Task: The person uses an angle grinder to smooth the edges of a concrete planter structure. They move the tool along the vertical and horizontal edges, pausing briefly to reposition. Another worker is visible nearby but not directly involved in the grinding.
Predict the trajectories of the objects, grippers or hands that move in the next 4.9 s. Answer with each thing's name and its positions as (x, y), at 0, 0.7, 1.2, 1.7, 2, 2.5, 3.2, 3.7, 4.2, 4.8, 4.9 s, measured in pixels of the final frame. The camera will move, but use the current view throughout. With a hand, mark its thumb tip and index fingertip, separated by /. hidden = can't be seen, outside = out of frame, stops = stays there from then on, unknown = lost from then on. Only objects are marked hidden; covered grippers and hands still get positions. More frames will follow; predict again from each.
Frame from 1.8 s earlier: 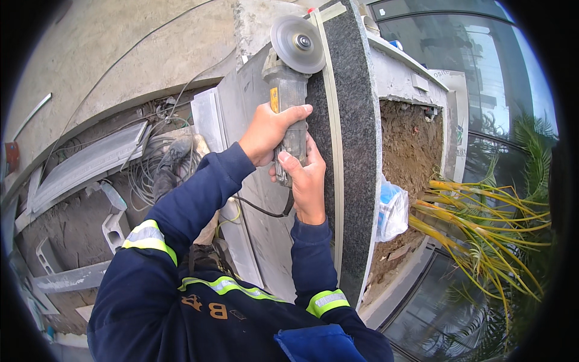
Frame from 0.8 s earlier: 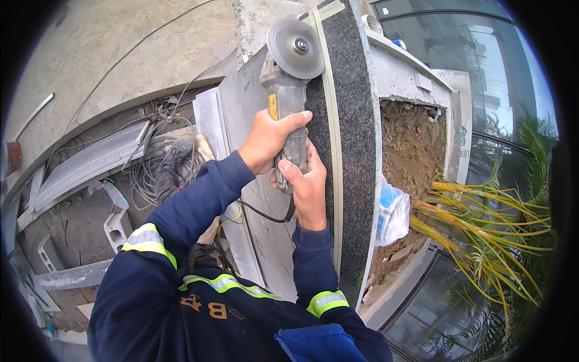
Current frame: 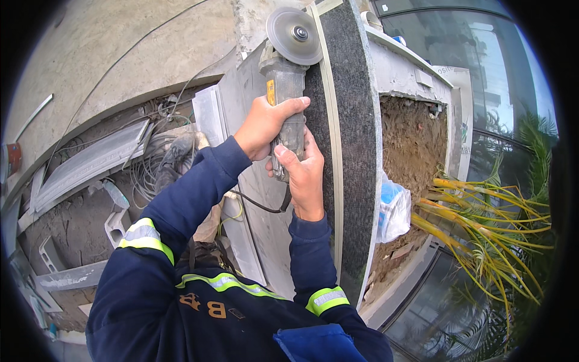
gray corded angle grinder: (288, 86) (287, 114) (288, 92) (290, 82) (287, 111) (287, 121) (289, 93) (290, 89) (286, 125) (288, 137) (287, 139)
left hand: (305, 101)/(300, 109) (304, 130)/(300, 134) (305, 105)/(302, 113) (307, 97)/(302, 105) (304, 126)/(300, 132) (303, 139)/(301, 141) (304, 107)/(303, 116) (306, 105)/(302, 112) (300, 141)/(299, 146) (303, 155)/(301, 156) (303, 155)/(301, 157)
right hand: (279, 146)/(287, 122) (280, 176)/(289, 146) (281, 152)/(288, 127) (280, 141)/(287, 120) (278, 173)/(288, 144) (278, 185)/(290, 154) (281, 155)/(289, 130) (279, 150)/(288, 127) (277, 189)/(290, 157) (280, 199)/(292, 166) (280, 200)/(292, 167)

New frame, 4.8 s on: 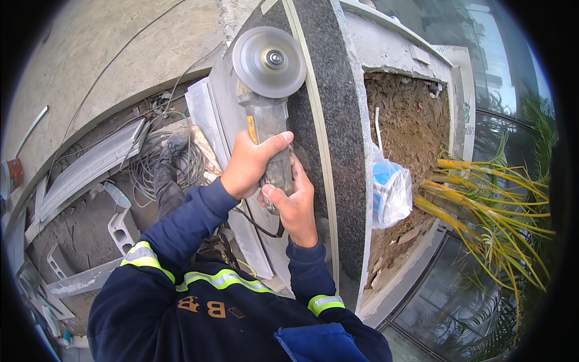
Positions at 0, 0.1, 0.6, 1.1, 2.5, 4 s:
gray corded angle grinder: (270, 119) (270, 121) (269, 101) (269, 78) (270, 117) (271, 125)
left hand: (287, 137)/(286, 139) (287, 137)/(286, 140) (287, 117)/(286, 122) (287, 91)/(287, 101) (287, 134)/(284, 138) (288, 143)/(287, 145)
right hand: (265, 185)/(278, 150) (265, 187)/(278, 151) (266, 165)/(276, 136) (264, 142)/(274, 116) (264, 185)/(276, 149) (265, 192)/(277, 158)

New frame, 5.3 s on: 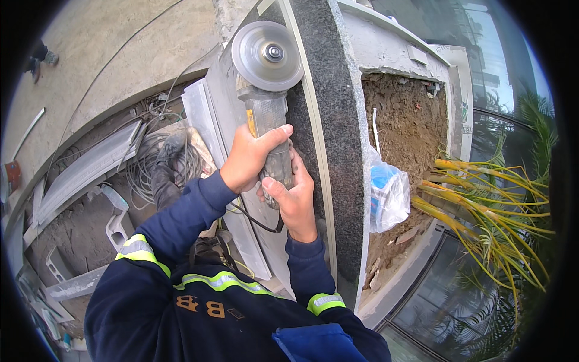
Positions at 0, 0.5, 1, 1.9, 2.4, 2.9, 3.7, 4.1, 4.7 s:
gray corded angle grinder: (269, 113) (269, 94) (268, 120) (270, 138) (269, 113) (270, 114) (273, 156) (271, 138) (273, 111)
left hand: (286, 129)/(285, 133) (287, 108)/(286, 116) (284, 136)/(284, 140) (287, 156)/(287, 154) (287, 129)/(286, 133) (287, 130)/(285, 135) (288, 175)/(286, 169) (289, 155)/(288, 153) (290, 127)/(289, 133)
right hand: (266, 179)/(278, 145) (265, 159)/(274, 129) (263, 186)/(274, 153) (268, 203)/(281, 168) (266, 178)/(277, 147) (265, 179)/(275, 149) (270, 220)/(281, 183) (270, 204)/(281, 167) (268, 178)/(279, 146)

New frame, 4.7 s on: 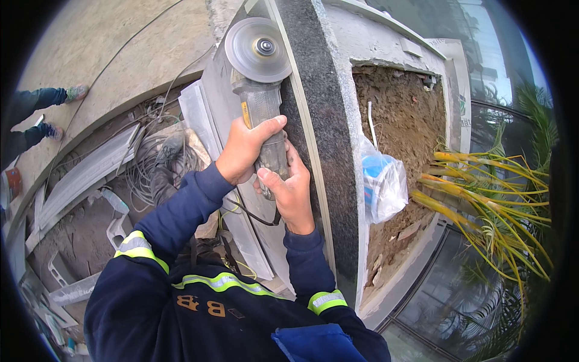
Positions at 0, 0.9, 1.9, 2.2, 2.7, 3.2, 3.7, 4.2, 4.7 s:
gray corded angle grinder: (263, 105) (267, 159) (263, 116) (264, 108) (265, 146) (267, 145) (265, 131) (265, 114) (266, 112)
left hand: (280, 119)/(280, 126) (282, 175)/(282, 170) (280, 131)/(279, 136) (281, 124)/(279, 129) (281, 163)/(280, 164) (280, 163)/(269, 142) (283, 150)/(259, 119) (285, 133)/(258, 102) (284, 130)/(260, 102)
right hand: (260, 171)/(271, 140) (264, 219)/(280, 183) (259, 182)/(270, 150) (256, 175)/(269, 145) (260, 210)/(271, 178) (263, 211)/(277, 175) (264, 195)/(268, 171) (264, 177)/(263, 168) (260, 176)/(261, 166)

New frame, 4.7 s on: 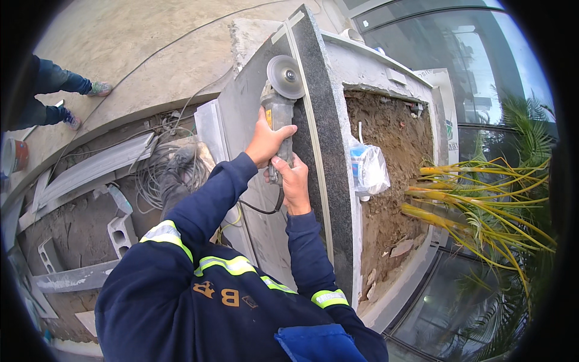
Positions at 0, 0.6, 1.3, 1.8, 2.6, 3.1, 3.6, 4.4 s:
gray corded angle grinder: (281, 113) (282, 141) (282, 142) (281, 128) (279, 124) (281, 151) (283, 151) (281, 130)
left hand: (293, 127)/(276, 109) (293, 156)/(275, 134) (295, 156)/(276, 133) (295, 141)/(276, 121) (292, 138)/(278, 120) (293, 166)/(274, 145) (295, 165)/(274, 142) (294, 144)/(278, 125)
right hand: (274, 158)/(274, 154) (274, 188)/(274, 181) (277, 189)/(277, 181) unknown

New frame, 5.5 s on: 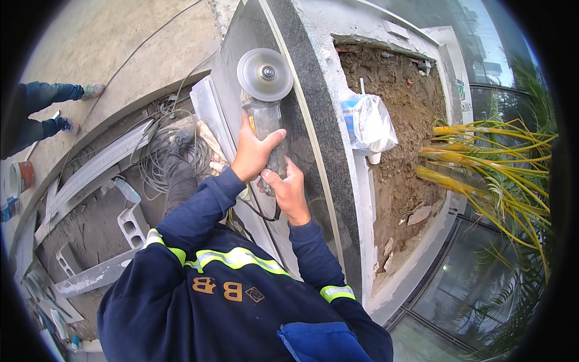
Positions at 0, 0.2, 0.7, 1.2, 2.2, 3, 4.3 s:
gray corded angle grinder: (266, 119) (267, 122) (266, 111) (264, 96) (269, 131) (265, 100) (272, 134)
left hand: (282, 133)/(260, 113) (283, 136)/(260, 115) (283, 124)/(260, 105) (281, 108)/(261, 91) (285, 144)/(262, 123) (282, 113)/(260, 96) (287, 148)/(261, 126)
right hand: (264, 170)/(265, 161) (265, 173)/(267, 163) (265, 162)/(266, 155) (263, 146)/(265, 140) (269, 182)/(269, 173) (265, 153)/(266, 144) (270, 185)/(271, 176)

